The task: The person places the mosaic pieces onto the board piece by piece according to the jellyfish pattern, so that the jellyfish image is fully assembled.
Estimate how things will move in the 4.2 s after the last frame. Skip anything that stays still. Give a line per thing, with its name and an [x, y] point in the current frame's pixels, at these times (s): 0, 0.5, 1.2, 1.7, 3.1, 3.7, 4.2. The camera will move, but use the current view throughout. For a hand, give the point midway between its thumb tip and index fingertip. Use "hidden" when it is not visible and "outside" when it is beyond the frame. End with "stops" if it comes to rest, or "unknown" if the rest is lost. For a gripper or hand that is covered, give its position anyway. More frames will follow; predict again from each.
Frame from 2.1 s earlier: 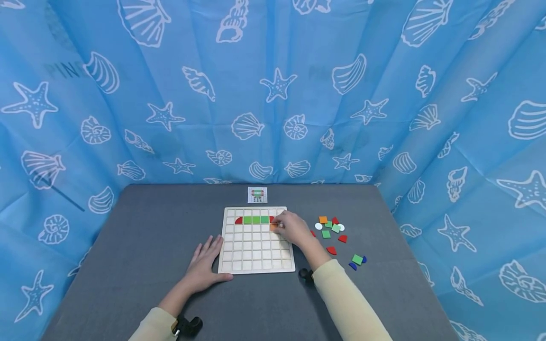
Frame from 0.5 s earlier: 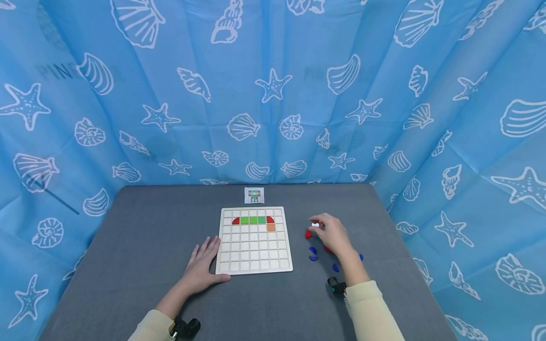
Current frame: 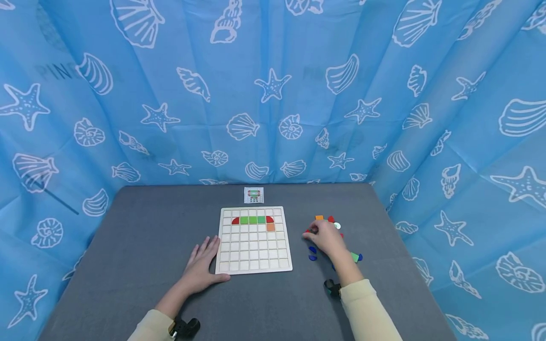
red quarter-circle tile: [308, 232] [305, 235] [298, 230] [282, 231] [271, 235] stops
right hand: [311, 233] [311, 232] [301, 234] [285, 234] [283, 233] [305, 230] [322, 233]

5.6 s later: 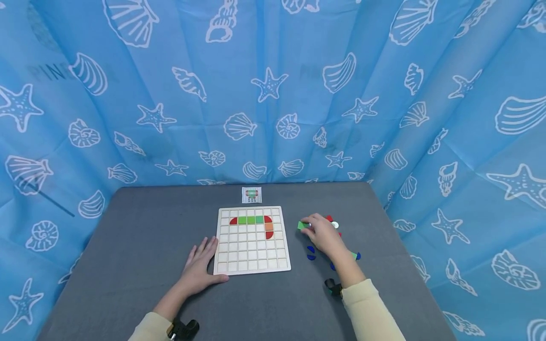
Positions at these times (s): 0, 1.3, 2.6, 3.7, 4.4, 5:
green square tile: [302, 225] [261, 235] stops
right hand: [307, 227] [266, 236] [287, 227] [328, 226] [335, 228] [331, 226]

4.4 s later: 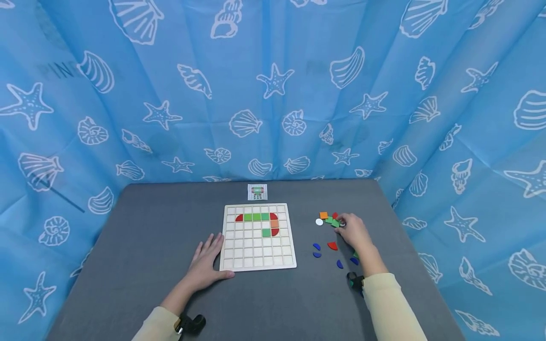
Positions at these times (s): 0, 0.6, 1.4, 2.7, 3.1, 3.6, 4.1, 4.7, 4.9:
green square tile: [335, 224] [332, 221] [301, 224] [261, 229] [259, 232] stops
right hand: [341, 226] [337, 223] [305, 225] [265, 231] [262, 233] [260, 233] [272, 225] [293, 217] [301, 216]

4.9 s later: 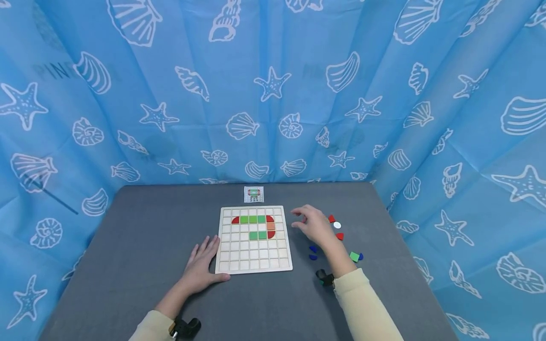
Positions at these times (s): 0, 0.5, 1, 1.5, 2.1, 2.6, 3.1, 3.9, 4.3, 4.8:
green square tile: [325, 222] [325, 222] [325, 223] [325, 224] [322, 222] [301, 222] [282, 224] [256, 230] [247, 235] [244, 236]
right hand: [297, 219] [321, 220] [328, 224] [331, 225] [326, 222] [306, 222] [286, 224] [260, 229] [251, 235] [248, 237]

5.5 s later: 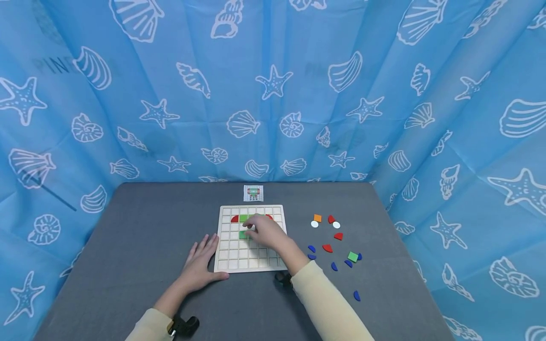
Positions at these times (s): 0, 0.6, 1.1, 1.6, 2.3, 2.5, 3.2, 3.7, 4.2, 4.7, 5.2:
red quarter-circle tile: [328, 248] [328, 248] hidden hidden [327, 246] [327, 247] [323, 240] [307, 229] [289, 225] [274, 225] [255, 229]
right hand: [249, 230] [268, 228] [290, 226] [307, 231] [328, 247] [333, 249] [327, 243] [310, 232] [292, 228] [278, 229] [259, 232]

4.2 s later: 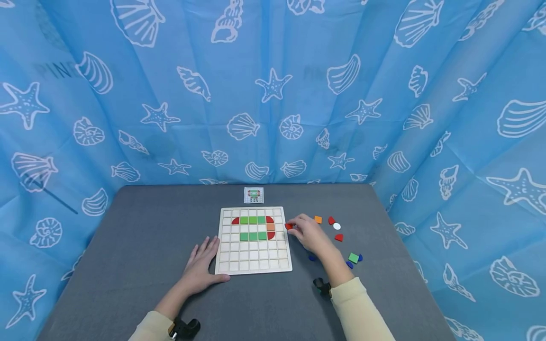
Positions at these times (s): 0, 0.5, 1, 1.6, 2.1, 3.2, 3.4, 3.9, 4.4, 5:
red quarter-circle tile: [289, 226] [274, 227] [256, 231] [238, 234] stops
right hand: [292, 229] [278, 230] [260, 233] [242, 237] [239, 238] [256, 226] [266, 224] [296, 220] [320, 221] [324, 220]

